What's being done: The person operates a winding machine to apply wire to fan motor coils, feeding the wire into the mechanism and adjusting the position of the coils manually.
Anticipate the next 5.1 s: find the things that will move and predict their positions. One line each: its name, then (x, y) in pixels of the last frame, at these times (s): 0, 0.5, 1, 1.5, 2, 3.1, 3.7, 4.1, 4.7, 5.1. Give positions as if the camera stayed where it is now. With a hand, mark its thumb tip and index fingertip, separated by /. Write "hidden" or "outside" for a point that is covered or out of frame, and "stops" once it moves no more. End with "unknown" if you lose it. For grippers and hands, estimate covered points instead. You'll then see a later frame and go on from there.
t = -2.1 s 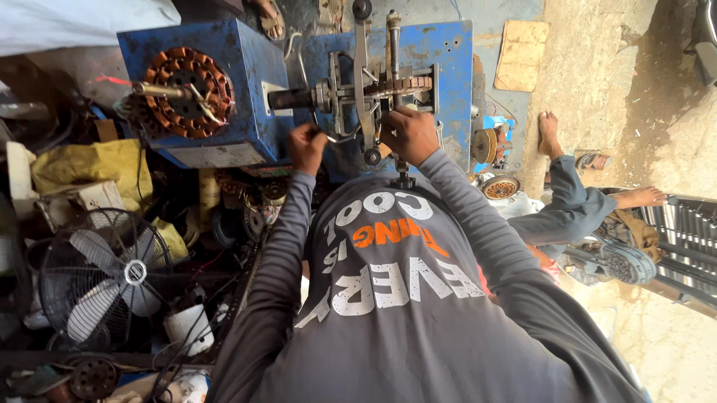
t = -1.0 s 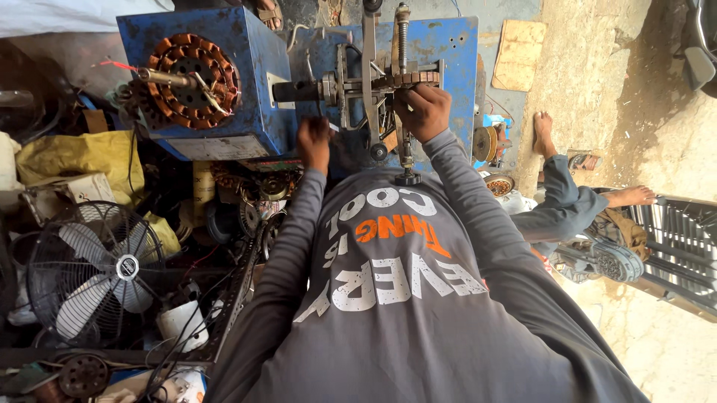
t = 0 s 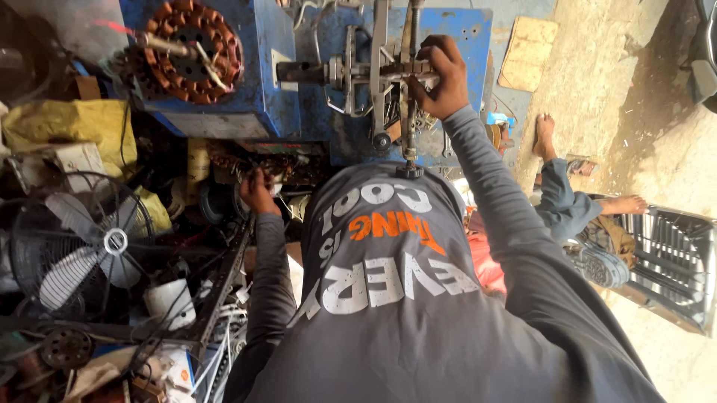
slotted steel stator core on a shaft: (408, 71) (403, 68) (397, 71) (411, 67) (411, 70) (406, 70) (408, 69) (410, 69) (405, 60) (409, 44)
left hand: (257, 170)/(258, 168) (295, 157)/(300, 160) (309, 154)/(312, 146) (318, 166)/(321, 155) (131, 124)/(135, 109) (130, 99)/(138, 77) (135, 102)/(141, 81) (138, 99)/(145, 80) (134, 111)/(149, 111) (135, 128)/(150, 126)
right hand: (409, 79)/(421, 56) (408, 76)/(419, 59) (403, 78)/(415, 60) (408, 76)/(420, 59) (409, 77)/(422, 61) (408, 80)/(420, 59) (409, 77)/(423, 54) (410, 76)/(424, 51) (409, 65)/(421, 42) (412, 56)/(425, 28)

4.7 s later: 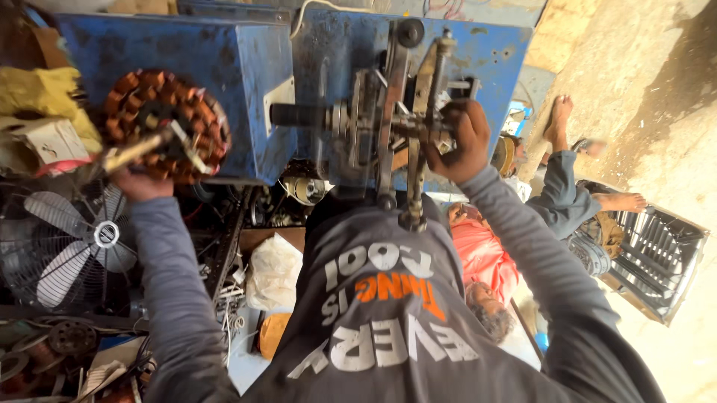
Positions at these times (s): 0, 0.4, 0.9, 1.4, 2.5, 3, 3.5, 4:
slotted steel stator core on a shaft: (423, 131) (430, 112) (421, 133) (419, 146) (416, 146) (422, 148) stops
left hand: (112, 149)/(129, 144) (116, 161)/(132, 153) (131, 144)/(140, 123) (124, 147)/(136, 124) (121, 146)/(125, 121) (121, 146)/(123, 122) (124, 153)/(123, 126) (125, 155)/(124, 127)
right hand: (427, 133)/(445, 116) (431, 122)/(451, 100) (424, 140)/(440, 116) (425, 153)/(442, 134) (418, 156)/(436, 139) (424, 157)/(442, 141) stops

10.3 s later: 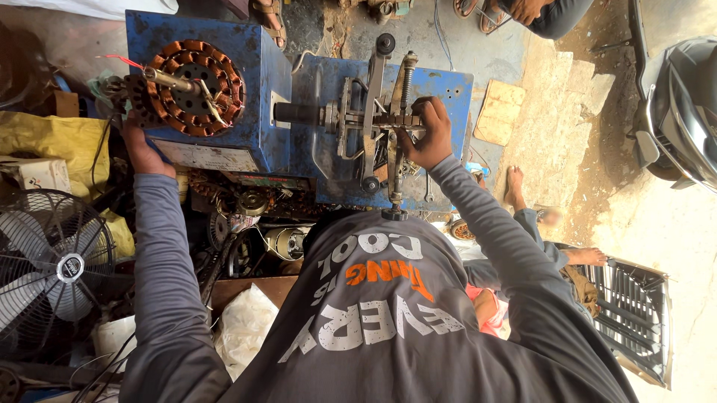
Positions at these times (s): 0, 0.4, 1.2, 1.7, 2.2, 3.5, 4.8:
left hand: (131, 119)/(138, 104) (134, 122)/(138, 106) (149, 117)/(157, 107) (152, 115)/(159, 109) (155, 116)/(165, 108) (454, 119)/(447, 109) (459, 115)/(453, 102)
right hand: (399, 129)/(417, 112) (400, 129)/(417, 112) (396, 130)/(410, 115) (404, 127)/(416, 109) (403, 128)/(417, 112) (400, 133)/(418, 117) (401, 127)/(432, 103)

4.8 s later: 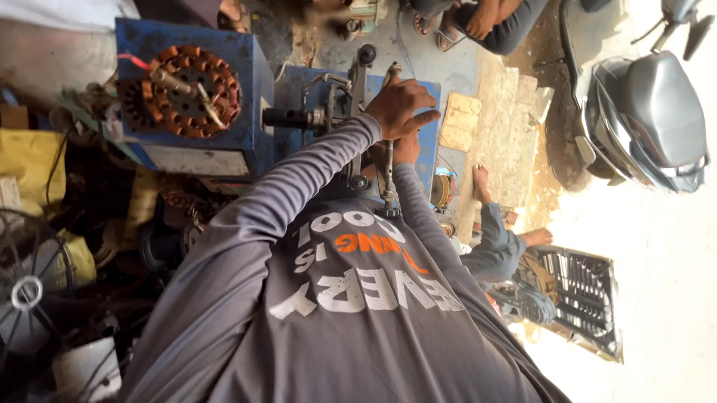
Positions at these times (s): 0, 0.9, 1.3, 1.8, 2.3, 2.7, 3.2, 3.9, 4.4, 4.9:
left hand: (437, 117)/(429, 107) (377, 115)/(385, 116) (394, 115)/(391, 114) (404, 112)/(404, 105) (408, 108)/(406, 103) (402, 113)/(399, 105) (400, 116)/(396, 109) (402, 109)/(399, 99) (399, 93)/(403, 80) (393, 85)/(397, 79)
right hand: (379, 136)/(406, 113) (418, 129)/(420, 121) (435, 132)/(429, 125) (433, 129)/(429, 122) (433, 129)/(431, 122) (431, 132)/(434, 133) (407, 139)/(405, 139) (437, 135)/(424, 130) (413, 128)/(417, 123) (414, 112)/(404, 115)

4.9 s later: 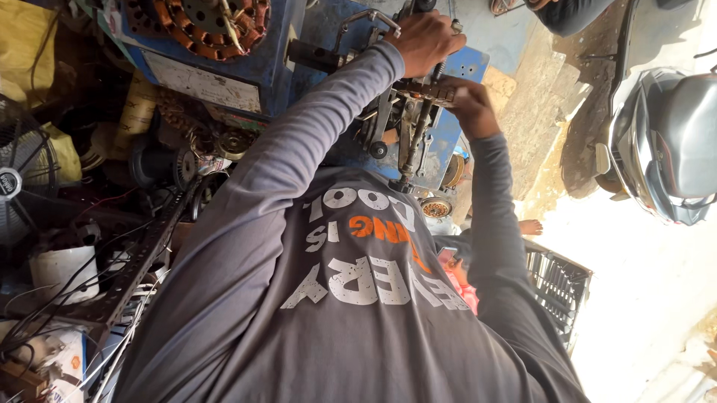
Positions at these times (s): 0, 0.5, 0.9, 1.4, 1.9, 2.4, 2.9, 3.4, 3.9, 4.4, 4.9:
slotted steel stator core on a shaft: (430, 93) (421, 93) (424, 94) (432, 98) (429, 101) (429, 96) (427, 97) (413, 107) stops
bent metal winding flyer arm: (338, 58) (338, 58) (338, 58) (338, 58) (340, 76) (333, 71) (333, 71) (339, 74) (340, 68) (350, 68) (338, 66)
left hand: (439, 49)/(446, 43) (439, 59)/(446, 54) (442, 58)/(448, 52) (279, 139)/(275, 118) (324, 118)/(332, 117) (299, 153)/(301, 150) (301, 148)/(299, 150) (368, 148)/(362, 139) (355, 118)/(357, 115) (360, 91)/(359, 95) (358, 156)/(357, 153)
right hand: (456, 89)/(442, 88) (441, 95)/(422, 94) (432, 95)/(421, 90) (488, 49)/(465, 57) (464, 54)/(443, 71) (461, 53)/(442, 71) (458, 53)/(446, 67) (393, 58)/(394, 49) (387, 41)/(388, 35) (398, 32)/(395, 24) (398, 29)/(406, 12)

